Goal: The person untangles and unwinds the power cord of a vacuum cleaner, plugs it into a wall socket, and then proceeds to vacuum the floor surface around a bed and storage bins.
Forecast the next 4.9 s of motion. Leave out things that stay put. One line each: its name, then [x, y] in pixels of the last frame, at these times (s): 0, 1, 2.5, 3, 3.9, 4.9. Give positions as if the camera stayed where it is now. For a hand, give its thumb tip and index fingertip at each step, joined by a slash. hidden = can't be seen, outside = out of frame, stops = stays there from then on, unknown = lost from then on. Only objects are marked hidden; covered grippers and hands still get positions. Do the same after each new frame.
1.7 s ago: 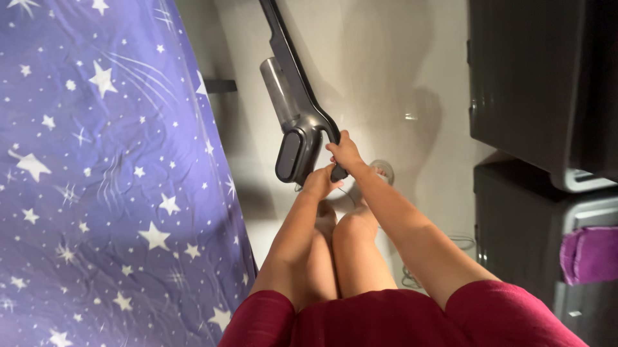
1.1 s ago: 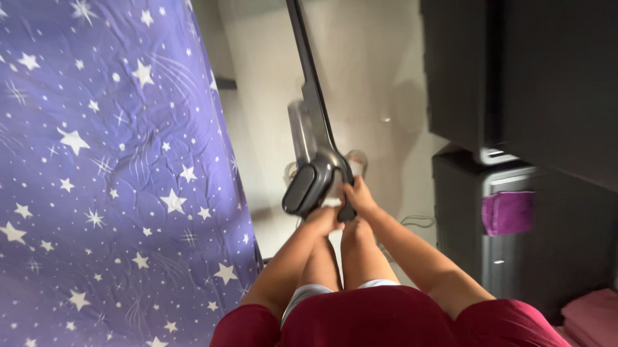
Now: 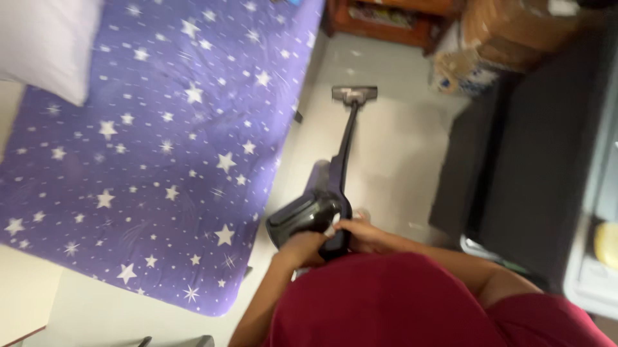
dark gray stick vacuum cleaner: [331, 181] [354, 117] [365, 57] [391, 60] [374, 57] [373, 99]
left hand: [323, 259]/[326, 243] [387, 177]/[385, 169] [419, 93]/[412, 90] [469, 82]/[457, 77] [422, 104]/[418, 93] [423, 126]/[417, 124]
right hand: [334, 225]/[332, 230] [378, 147]/[379, 149] [400, 79]/[399, 76] [432, 71]/[434, 77] [405, 79]/[404, 79] [405, 113]/[402, 108]

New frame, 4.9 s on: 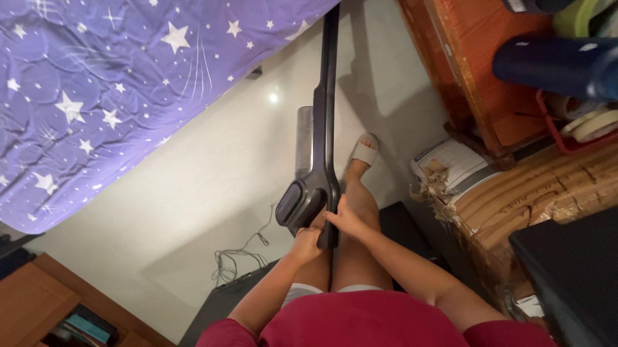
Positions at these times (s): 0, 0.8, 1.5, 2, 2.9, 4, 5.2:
dark gray stick vacuum cleaner: [319, 159] [286, 228] outside outside [255, 187] [238, 153] [236, 234]
left hand: [322, 243]/[322, 235] [312, 345]/[305, 312] outside outside [327, 235]/[309, 222] [291, 193]/[281, 187] [309, 239]/[297, 239]
right hand: [324, 212]/[332, 199] [308, 266]/[312, 259] outside outside [296, 206]/[301, 198] [277, 169]/[277, 153] [276, 233]/[273, 215]

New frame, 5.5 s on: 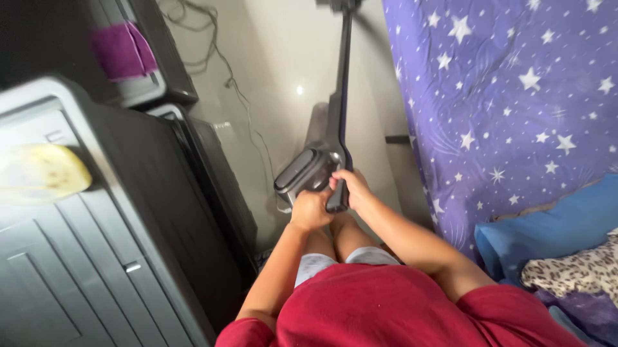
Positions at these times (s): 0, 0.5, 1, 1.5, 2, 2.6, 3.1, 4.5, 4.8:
dark gray stick vacuum cleaner: [328, 133] [339, 166] [300, 204] [324, 149] [329, 156] [326, 153] [323, 175] [285, 143] [294, 68]
left hand: [329, 211]/[333, 193] [320, 244]/[329, 229] [294, 305]/[303, 269] [337, 230]/[332, 210] [346, 248]/[345, 229] [333, 236]/[336, 219] [307, 269]/[323, 241] [317, 228]/[313, 209] [325, 145]/[325, 130]
right hand: [335, 172]/[335, 174] [338, 196]/[340, 198] [315, 234]/[313, 240] [337, 180]/[337, 183] [352, 200]/[349, 204] [337, 193]/[337, 194] [332, 215]/[328, 220] [319, 175]/[318, 180] [327, 103]/[325, 109]

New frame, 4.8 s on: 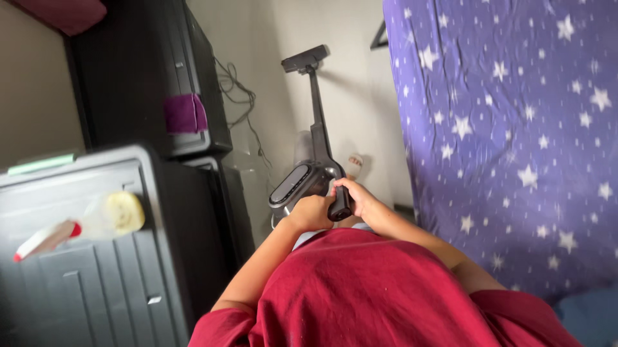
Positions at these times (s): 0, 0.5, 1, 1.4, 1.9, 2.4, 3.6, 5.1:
dark gray stick vacuum cleaner: [313, 154] [336, 44] outside outside outside outside [317, 28] outside
left hand: [329, 222]/[331, 208] [358, 102]/[354, 89] outside outside outside outside [378, 53]/[360, 49] [403, 36]/[390, 22]
right hand: [337, 183]/[335, 187] [357, 75]/[357, 82] outside outside outside outside [354, 59]/[354, 65] [383, 24]/[383, 32]

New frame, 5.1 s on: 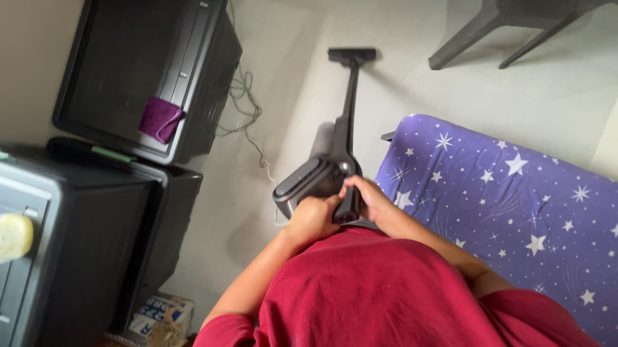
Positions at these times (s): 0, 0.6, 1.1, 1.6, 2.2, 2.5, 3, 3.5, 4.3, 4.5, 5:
dark gray stick vacuum cleaner: [334, 147] [334, 143] [355, 81] outside [351, 4] [305, 9] outside outside outside outside [446, 49]
left hand: [340, 224]/[341, 200] [333, 212]/[333, 190] [349, 139]/[358, 123] [377, 12]/[383, 13] [362, 62]/[365, 46] [343, 62]/[339, 49] outside outside outside outside [532, 5]/[520, 19]
right hand: [349, 182]/[346, 188] [345, 173]/[341, 179] [364, 118]/[357, 122] [394, 7]/[388, 10] [361, 48]/[361, 53] [333, 43]/[334, 50] outside outside outside outside [448, 43]/[451, 44]

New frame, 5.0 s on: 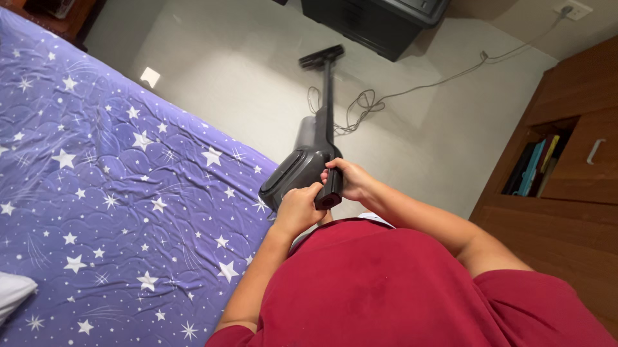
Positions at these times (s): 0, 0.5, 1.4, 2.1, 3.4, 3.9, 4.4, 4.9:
dark gray stick vacuum cleaner: [315, 143] [381, 165] [490, 46] [455, 59] [298, 117] [320, 12] [321, 26] [307, 77]
black storage bin with dark lid: [375, 21] [375, 21] [375, 21] [375, 21] [375, 21] outside outside [408, 10]
left hand: [331, 203]/[322, 193] [366, 224]/[376, 204] [480, 95]/[497, 78] [449, 105]/[466, 90] [347, 147]/[335, 129] [371, 34]/[357, 36] [370, 51]/[359, 53] [350, 109]/[338, 111]
right hand: [328, 164]/[328, 168] [383, 194]/[379, 196] [477, 88]/[468, 94] [445, 96]/[441, 101] [326, 121]/[322, 129] [414, 32]/[420, 40] [425, 32]/[436, 37] [400, 64]/[405, 66]

